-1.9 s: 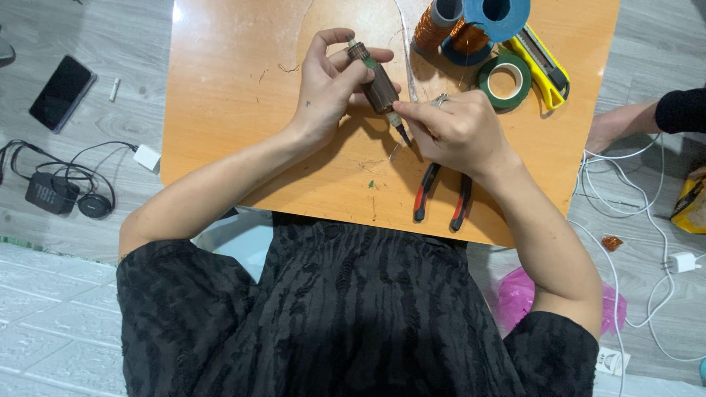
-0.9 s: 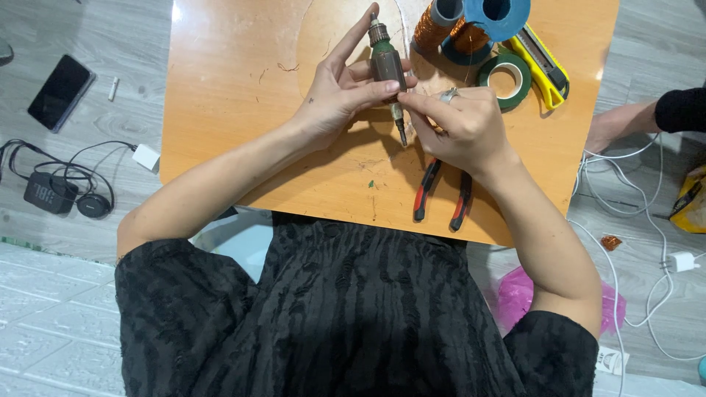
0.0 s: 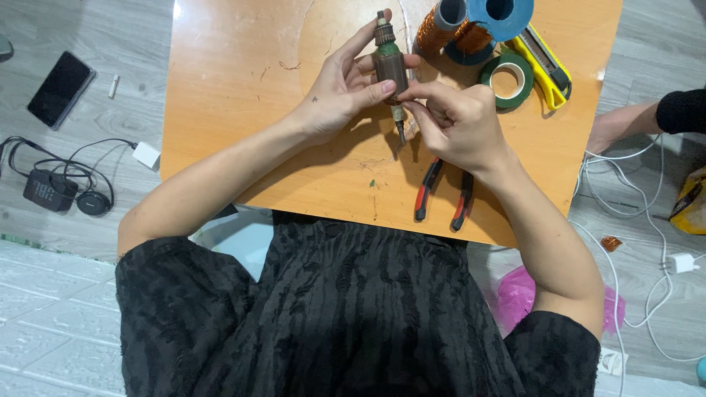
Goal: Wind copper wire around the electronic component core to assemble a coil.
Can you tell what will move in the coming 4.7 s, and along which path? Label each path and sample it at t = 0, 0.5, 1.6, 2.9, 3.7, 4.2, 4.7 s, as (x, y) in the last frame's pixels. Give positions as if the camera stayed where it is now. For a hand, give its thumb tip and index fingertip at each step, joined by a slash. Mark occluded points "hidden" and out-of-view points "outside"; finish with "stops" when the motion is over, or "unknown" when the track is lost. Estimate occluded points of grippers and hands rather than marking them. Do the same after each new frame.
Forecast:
motor armature core with green tape: (390, 73) (392, 73) (393, 89) (387, 89) (392, 97) stops
left hand: (394, 87)/(390, 14) (397, 83)/(390, 9) (393, 110)/(407, 15) (391, 106)/(410, 40) (387, 116)/(415, 28) (387, 116)/(414, 33) (386, 116)/(415, 35)
right hand: (407, 102)/(403, 98) (409, 94)/(406, 91) (400, 108)/(401, 105) (407, 110)/(401, 113) (405, 76)/(407, 71) (405, 73)/(407, 74) (416, 80)/(402, 79)

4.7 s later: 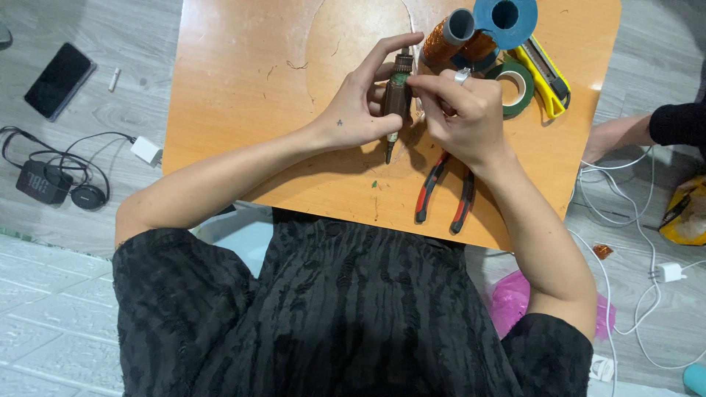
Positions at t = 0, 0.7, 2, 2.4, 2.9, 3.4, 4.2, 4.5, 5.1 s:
motor armature core with green tape: (397, 99) (397, 101) (385, 106) stops
gray tube spool of copper wire: (448, 37) (448, 37) (454, 48) (455, 49) (454, 50) (456, 58) (463, 68) stops
left hand: (391, 117)/(423, 38) (388, 117)/(421, 40) (384, 84)/(393, 71) (382, 79)/(397, 68) (384, 80)/(398, 68) (379, 84)/(394, 70) (386, 79)/(397, 68) stops
right hand: (422, 83)/(408, 81) (440, 84)/(411, 86) (403, 100)/(398, 101) (401, 100)/(400, 100) (400, 102)/(399, 99) (395, 112)/(394, 112) (399, 124)/(394, 125) (399, 131)/(392, 129) (404, 120)/(402, 119)

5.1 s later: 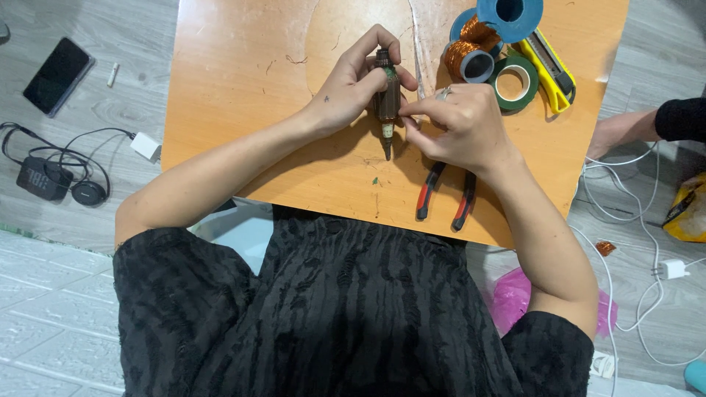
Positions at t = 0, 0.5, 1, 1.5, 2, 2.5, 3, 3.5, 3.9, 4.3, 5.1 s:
gray tube spool of copper wire: (469, 62) (469, 64) (469, 64) (473, 64) (470, 55) (484, 56) (486, 57) (488, 59) (454, 56) (447, 68) (447, 80)
left hand: (384, 72)/(395, 62) (391, 105)/(399, 65) (390, 113)/(398, 64) (386, 110)/(392, 63) (397, 108)/(395, 64) (396, 113)/(413, 56) (392, 120)/(418, 48) (395, 124)/(419, 50) (402, 121)/(419, 51) (400, 120)/(419, 51) (392, 120)/(418, 51)
right hand: (406, 114)/(404, 113) (408, 113)/(408, 110) (405, 112)/(403, 109) (399, 102)/(403, 102) (402, 90)/(402, 86) (410, 80)/(411, 75) (412, 78)/(414, 75) (409, 75)/(418, 73) (412, 72)/(421, 69) (412, 89)/(407, 93) (407, 110)/(397, 103)

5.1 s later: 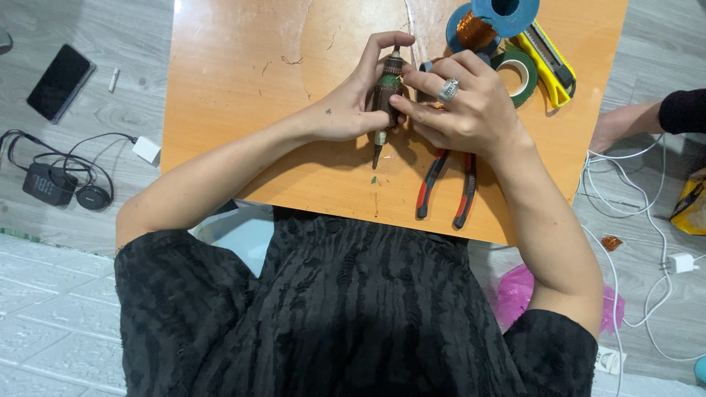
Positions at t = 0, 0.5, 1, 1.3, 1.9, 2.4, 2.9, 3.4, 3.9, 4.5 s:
motor armature core with green tape: (385, 101) (388, 91) (390, 94) (390, 94) (391, 99) (393, 101) (391, 98) (391, 98) (396, 91) (405, 85)
gray tube spool of copper wire: (442, 75) (443, 65) (447, 56) (446, 61) (446, 61) (446, 61) (446, 61) (446, 61) (447, 59) (452, 55)
left hand: (389, 116)/(413, 46) (386, 103)/(411, 24) (383, 108)/(409, 35) (383, 101)/(412, 35) (409, 106)/(417, 43) (409, 110)/(415, 55) (406, 102)/(406, 47) (406, 105)/(405, 49) (409, 106)/(416, 43) (406, 93)/(412, 56)
right hand: (403, 106)/(393, 100) (414, 97)/(396, 85) (410, 101)/(394, 87) (410, 103)/(396, 88) (425, 90)/(404, 90) (414, 79)/(414, 77) (415, 86)/(408, 83) (417, 86)/(413, 81) (424, 80)/(420, 80) (423, 80)/(430, 79)

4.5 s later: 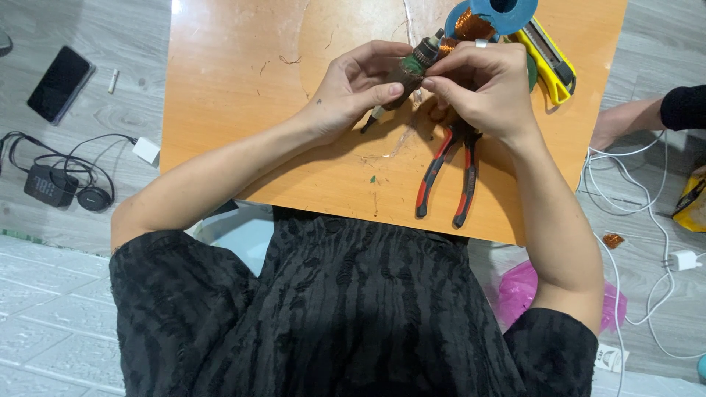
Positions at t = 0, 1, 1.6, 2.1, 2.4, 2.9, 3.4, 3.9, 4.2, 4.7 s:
motor armature core with green tape: (404, 83) (399, 68) (403, 73) (404, 64) (404, 64) (402, 61) (402, 57) (402, 51) (404, 52) (406, 57)
gray tube spool of copper wire: (450, 52) (447, 41) (448, 60) (438, 62) (436, 51) (436, 51) (436, 51) (436, 51) (436, 51) (437, 45)
left hand: (404, 90)/(410, 54) (394, 70)/(398, 43) (396, 66)/(409, 46) (409, 88)/(410, 42) (403, 68)/(408, 37) (394, 59)/(406, 32) (407, 79)/(403, 38) (405, 65)/(408, 31) (400, 60)/(408, 26) (399, 59)/(405, 33)
right hand: (421, 78)/(429, 77) (424, 70)/(421, 71) (425, 74)/(424, 45) (425, 72)/(422, 48) (428, 69)/(421, 48) (419, 66)/(416, 49) (422, 62)/(422, 54) (425, 58)/(419, 45) (426, 57)/(416, 48) (423, 61)/(417, 54)

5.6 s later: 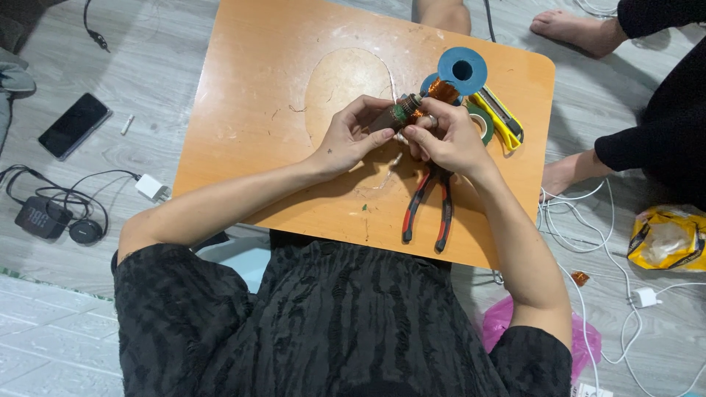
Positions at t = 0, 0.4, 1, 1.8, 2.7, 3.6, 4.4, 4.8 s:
gray tube spool of copper wire: (417, 115) (417, 116) (417, 116) (417, 116) (412, 119) (413, 123) (406, 129) (404, 141)
left hand: (395, 132)/(393, 102) (395, 130)/(396, 101) (387, 121)/(397, 101) (393, 127)/(395, 101) (382, 119)/(390, 99) (385, 120)/(395, 103) (385, 120)/(386, 99) (389, 125)/(386, 101)
right hand: (406, 130)/(403, 121) (405, 129)/(399, 117) (404, 128)/(402, 125) (402, 125)/(405, 127) (403, 132)/(399, 118) (407, 134)/(402, 122) (406, 141)/(397, 101) (401, 140)/(390, 104)

